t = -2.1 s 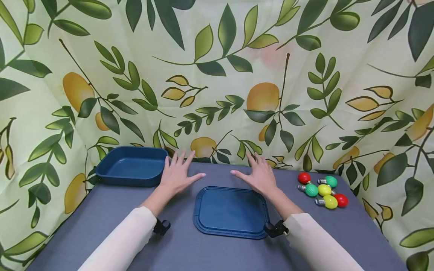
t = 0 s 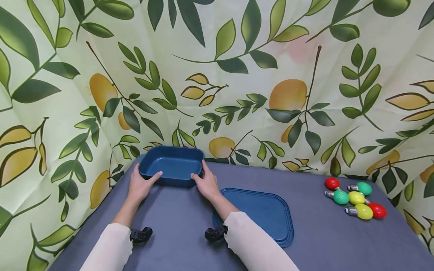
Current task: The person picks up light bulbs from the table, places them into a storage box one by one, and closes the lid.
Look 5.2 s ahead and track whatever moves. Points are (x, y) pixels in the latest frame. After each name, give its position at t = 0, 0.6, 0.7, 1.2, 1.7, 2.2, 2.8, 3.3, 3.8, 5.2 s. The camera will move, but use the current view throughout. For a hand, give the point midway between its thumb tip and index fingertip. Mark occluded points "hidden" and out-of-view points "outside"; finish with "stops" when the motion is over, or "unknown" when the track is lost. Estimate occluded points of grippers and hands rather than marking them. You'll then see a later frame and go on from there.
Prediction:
blue storage box: (172, 166) (191, 167) (194, 167) (214, 168) (233, 169) (251, 170) stops
green light bulb: (340, 196) (340, 196) (340, 196) (340, 196) (340, 196) (340, 196) (340, 196) (340, 196) (340, 196) (331, 193)
left hand: (148, 168) (169, 168) (173, 168) (193, 168) (214, 170) (226, 176) (227, 174) (229, 167) unknown
right hand: (199, 167) (220, 168) (224, 168) (242, 170) (262, 174) (279, 182) (281, 185) (282, 183) (287, 181) (333, 187)

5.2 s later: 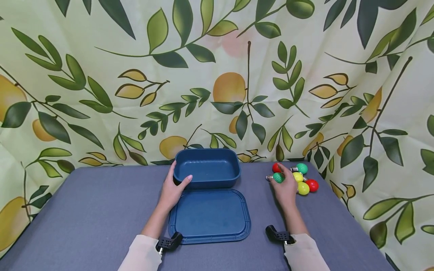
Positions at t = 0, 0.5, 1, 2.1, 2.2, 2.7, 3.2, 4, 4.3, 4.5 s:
green light bulb: (277, 178) (275, 178) (274, 179) (271, 184) (271, 184) (265, 181) (255, 171) (227, 155) (224, 160) (222, 163)
right hand: (279, 172) (275, 175) (275, 173) (275, 176) (275, 176) (272, 173) (262, 163) (234, 148) (230, 153) (227, 157)

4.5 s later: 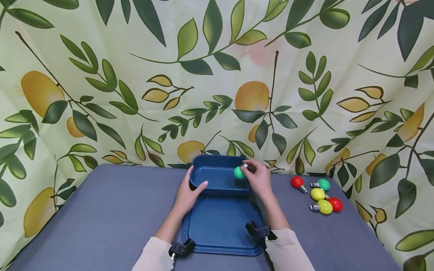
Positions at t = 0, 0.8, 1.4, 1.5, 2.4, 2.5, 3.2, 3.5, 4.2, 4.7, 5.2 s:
green light bulb: (240, 172) (234, 178) (235, 180) (235, 180) (237, 180) (243, 180) stops
right hand: (245, 166) (238, 172) (237, 174) (237, 174) (241, 172) (243, 171) (274, 178) (290, 187) (320, 198) (322, 203) (319, 208)

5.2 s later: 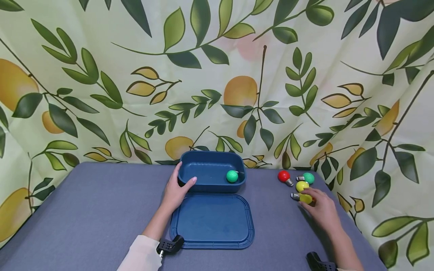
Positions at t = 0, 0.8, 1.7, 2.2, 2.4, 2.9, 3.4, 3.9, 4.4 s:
yellow light bulb: (304, 198) (293, 198) (292, 198) (295, 199) (294, 198) (279, 183) (254, 171) (236, 159) (226, 161)
right hand: (304, 200) (293, 197) (293, 193) (295, 193) (296, 193) (284, 178) (259, 165) (239, 153) (231, 156)

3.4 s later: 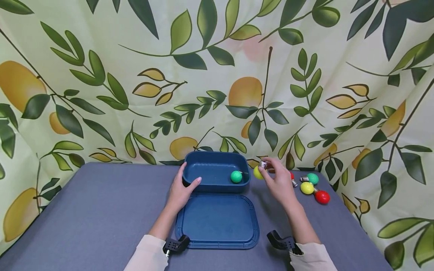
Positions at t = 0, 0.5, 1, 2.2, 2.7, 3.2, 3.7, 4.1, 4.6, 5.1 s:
yellow light bulb: (259, 172) (241, 159) (232, 162) (227, 176) (226, 175) (226, 176) (227, 176) (229, 170) stops
right hand: (264, 165) (244, 153) (235, 156) (227, 173) (227, 172) (228, 172) (228, 171) (235, 165) (266, 164) (288, 169)

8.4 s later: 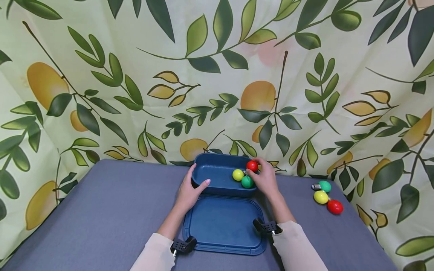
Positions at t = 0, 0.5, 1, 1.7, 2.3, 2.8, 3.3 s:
right hand: (252, 166) (248, 169) (247, 171) (259, 169) (304, 183) (320, 190) (335, 198)

